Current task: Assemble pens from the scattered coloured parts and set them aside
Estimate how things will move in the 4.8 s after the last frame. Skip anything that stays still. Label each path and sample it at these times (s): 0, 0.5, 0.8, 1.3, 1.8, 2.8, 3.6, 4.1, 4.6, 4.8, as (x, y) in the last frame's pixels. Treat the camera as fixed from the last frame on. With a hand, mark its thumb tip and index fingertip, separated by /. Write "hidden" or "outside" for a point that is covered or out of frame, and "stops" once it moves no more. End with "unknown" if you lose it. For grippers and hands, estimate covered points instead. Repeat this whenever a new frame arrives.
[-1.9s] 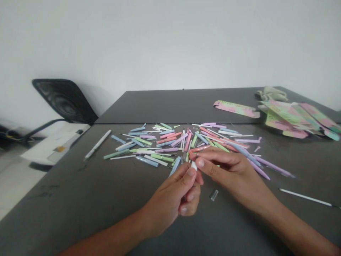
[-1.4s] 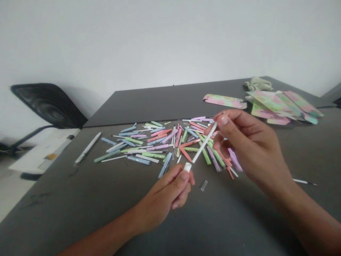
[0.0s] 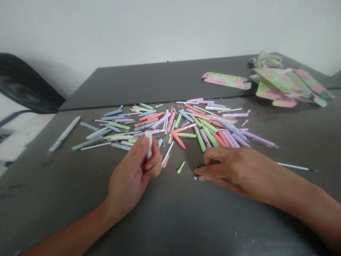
white pen barrel: (149, 143) (164, 162) (179, 181) (184, 181) (185, 183) (186, 184) (182, 178) (183, 179) (188, 183) (188, 186)
white ink refill: (207, 164) (212, 168) (217, 172) stops
small clear plastic pen part: (196, 176) (197, 165) (200, 168) (202, 155) (200, 166) (197, 180) (202, 169) (196, 171) (202, 164) (199, 183)
left hand: (151, 133)/(157, 157) (166, 159)/(164, 184) (178, 180)/(172, 200) (183, 182)/(175, 201) (181, 183)/(177, 204) (184, 186)/(180, 205) (177, 178)/(173, 198) (177, 180)/(174, 200) (181, 186)/(190, 193) (187, 189)/(201, 182)
right hand: (203, 179)/(201, 180) (201, 171)/(200, 169) (198, 186)/(194, 165) (203, 158)/(189, 157) (199, 188)/(199, 173) (203, 174)/(179, 172) (204, 165)/(197, 176) (201, 170)/(182, 164) (203, 161)/(194, 162) (197, 184)/(193, 178)

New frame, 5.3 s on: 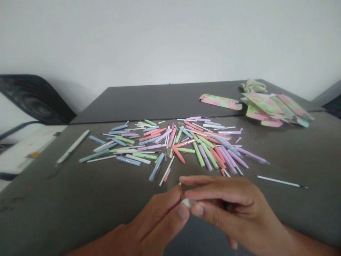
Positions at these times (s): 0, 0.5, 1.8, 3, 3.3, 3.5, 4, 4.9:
white pen barrel: (185, 203) hidden (145, 152) (143, 150) (162, 167) (156, 162) (139, 152) (121, 141)
small green pen plunger: (182, 180) (182, 180) (182, 180) (192, 173) (194, 171) (189, 174) (179, 178) (179, 172)
right hand: (192, 210)/(181, 196) (203, 214)/(192, 189) (209, 195)/(196, 176) (189, 187)/(187, 188) (189, 174)/(194, 179) (188, 184)/(187, 186) (187, 179)/(176, 179) (187, 180)/(180, 176)

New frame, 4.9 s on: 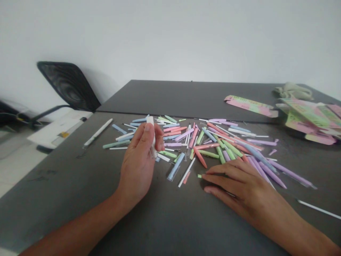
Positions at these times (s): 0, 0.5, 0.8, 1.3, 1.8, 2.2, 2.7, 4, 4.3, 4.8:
white pen barrel: (152, 135) (148, 133) (150, 133) (152, 137) (149, 133) (145, 130) (149, 130) (154, 131) stops
small green pen plunger: (200, 176) hidden hidden hidden hidden hidden (176, 157) stops
white ink refill: (186, 172) (184, 175) (186, 177) (196, 180) stops
blue pen barrel: (176, 166) (176, 166) (176, 166) (176, 166) (176, 166) (175, 167) (181, 175) stops
left hand: (149, 121)/(162, 136) (148, 119)/(161, 136) (150, 121)/(162, 138) (155, 120)/(166, 140) (150, 119)/(161, 134) (145, 117)/(156, 131) (149, 118)/(162, 133) (156, 121)/(163, 139) (157, 121)/(162, 142) (156, 122)/(162, 143)
right hand: (210, 188)/(202, 181) (191, 173)/(185, 169) (189, 180)/(185, 178) (203, 182)/(199, 181) (206, 183)/(195, 169) (181, 188)/(176, 160) (196, 173)/(188, 163) (197, 158)/(192, 150) (198, 158)/(192, 148) (192, 150)/(188, 144)

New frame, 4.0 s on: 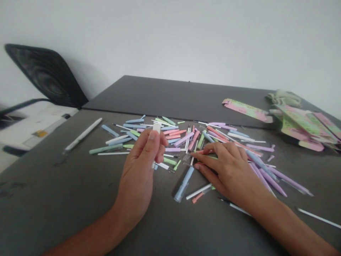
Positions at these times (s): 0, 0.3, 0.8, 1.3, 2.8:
right hand: (199, 165)/(193, 156) (200, 165)/(193, 154) (193, 156)/(189, 150) (193, 154)/(194, 149) (201, 142)/(198, 135)

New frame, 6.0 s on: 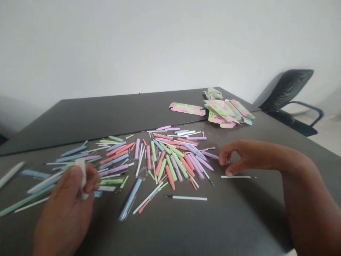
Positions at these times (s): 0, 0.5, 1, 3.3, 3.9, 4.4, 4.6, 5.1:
white pen barrel: hidden (79, 178) (80, 179) (96, 175) (31, 159) (10, 154) (3, 153) outside
right hand: (229, 173)/(223, 167) (214, 171)/(210, 170) (195, 157)/(192, 156) unknown

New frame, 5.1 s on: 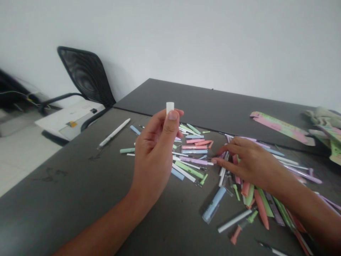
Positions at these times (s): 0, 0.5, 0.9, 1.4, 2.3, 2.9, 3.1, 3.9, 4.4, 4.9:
white pen barrel: (170, 114) (168, 112) (167, 112) (166, 112) (156, 107) (157, 115) (164, 118) (187, 131) (266, 215) (268, 227)
white ink refill: hidden hidden hidden hidden hidden hidden hidden (187, 132) outside hidden
left hand: (176, 110)/(185, 114) (173, 109)/(183, 113) (172, 108)/(183, 113) (171, 107)/(181, 113) (159, 101)/(171, 105) (163, 94)/(173, 103) (167, 96)/(180, 103) (197, 104)/(209, 117) (280, 230)/(287, 252) outside
right hand: (215, 159)/(217, 154) (221, 161)/(215, 157) (216, 160)/(209, 156) (215, 166)/(211, 165) unknown

